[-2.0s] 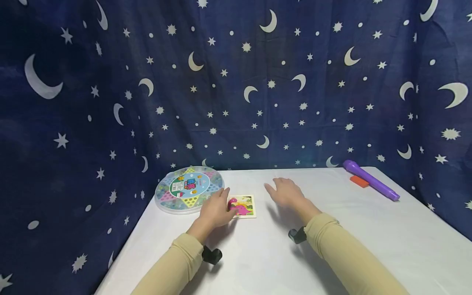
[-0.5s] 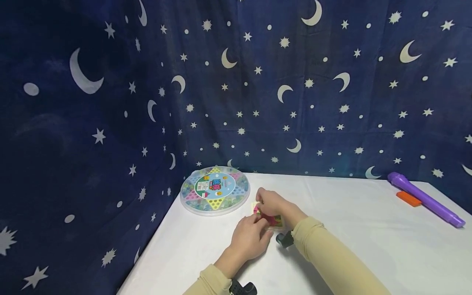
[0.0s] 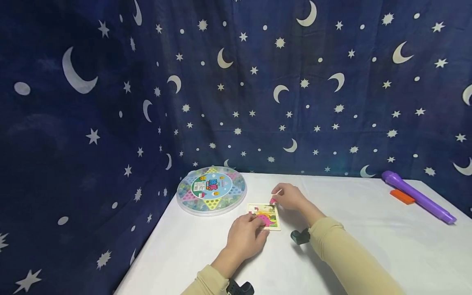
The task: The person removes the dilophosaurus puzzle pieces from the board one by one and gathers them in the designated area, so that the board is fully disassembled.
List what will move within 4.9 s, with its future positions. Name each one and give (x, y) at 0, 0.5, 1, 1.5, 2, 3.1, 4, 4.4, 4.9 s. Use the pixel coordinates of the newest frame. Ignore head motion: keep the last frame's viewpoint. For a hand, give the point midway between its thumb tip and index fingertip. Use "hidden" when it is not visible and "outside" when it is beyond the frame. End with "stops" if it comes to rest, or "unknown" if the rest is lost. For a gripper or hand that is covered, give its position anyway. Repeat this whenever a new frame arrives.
pink dinosaur-head corner puzzle piece: (273, 202) (281, 203) hidden hidden hidden hidden (282, 204) stops
cream puzzle piece with pink tip: (262, 209) (262, 209) (262, 209) (261, 210) (261, 209) (272, 202) (296, 204) (296, 203) hidden
right hand: (275, 197) (283, 200) (270, 204) (260, 211) (259, 210) (273, 203) (299, 200) (300, 200) (288, 201)

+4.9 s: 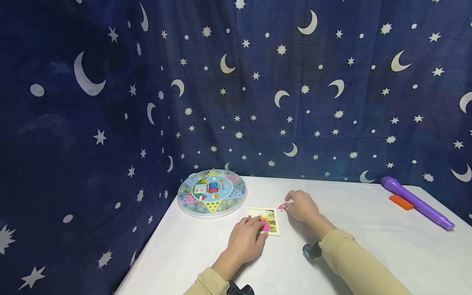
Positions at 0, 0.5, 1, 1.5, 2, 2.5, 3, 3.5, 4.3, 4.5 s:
cream and green corner puzzle piece: (271, 212) (268, 213) (270, 212) (281, 207) (308, 205) (313, 207) stops
right hand: (288, 204) (271, 212) (270, 212) (284, 203) (310, 201) (318, 205) (315, 207) (286, 204) (256, 216) (254, 216)

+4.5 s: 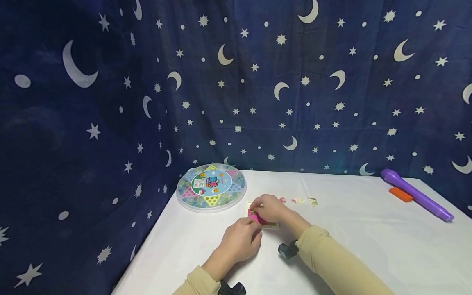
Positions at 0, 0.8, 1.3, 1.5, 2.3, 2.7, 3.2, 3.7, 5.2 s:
pink and green edge puzzle piece: (252, 212) (253, 211) (254, 210) (262, 209) (292, 212) (286, 211) hidden hidden (284, 213)
pink and yellow center puzzle piece: (262, 214) (262, 214) (262, 214) (262, 214) (262, 214) (262, 214) (262, 214) (262, 213) (285, 208)
right hand: (254, 211) (253, 211) (254, 210) (262, 207) (295, 210) (290, 208) (282, 208) (264, 212) (289, 205)

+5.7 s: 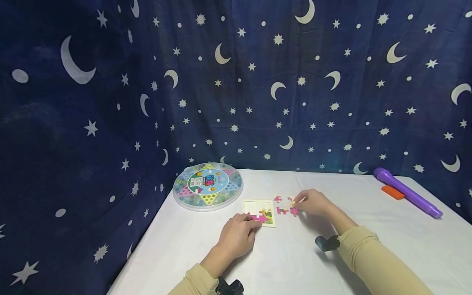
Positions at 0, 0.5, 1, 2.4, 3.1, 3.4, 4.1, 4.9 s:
yellow and green edge puzzle piece: (267, 213) (267, 213) (265, 212) (270, 205) (294, 203) (296, 205) (309, 211) (308, 212)
right hand: (297, 207) (285, 207) (266, 212) (273, 204) (296, 202) (299, 204) (311, 209) (306, 204)

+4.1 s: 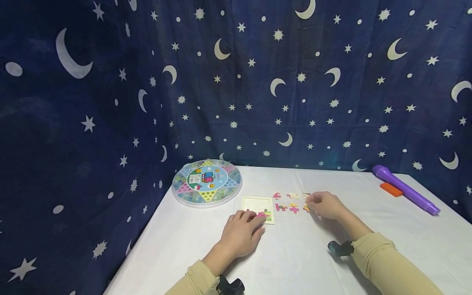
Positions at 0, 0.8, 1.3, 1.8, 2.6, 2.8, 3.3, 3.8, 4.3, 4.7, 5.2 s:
pink and green corner puzzle piece: hidden hidden (249, 215) (248, 215) (249, 215) (248, 215) (257, 213) (281, 218) (282, 222) hidden hidden
left hand: (266, 224) (262, 224) (259, 226) (258, 228) (257, 231) (258, 230) (259, 228) stops
right hand: (310, 206) (305, 201) (270, 205) (251, 211) (247, 211) (248, 211) (260, 205) (282, 213) (283, 216) (271, 216) (259, 214)

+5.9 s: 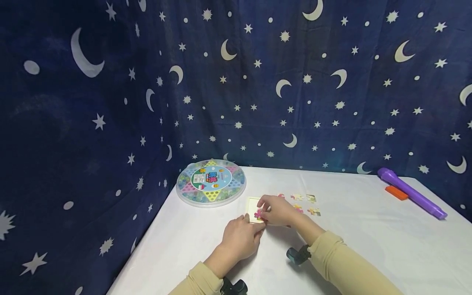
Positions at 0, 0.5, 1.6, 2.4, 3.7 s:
mostly pink edge puzzle piece: (260, 215) (262, 212) (299, 221) hidden hidden
right hand: (262, 214) (264, 214) (302, 219) (288, 216) (274, 212)

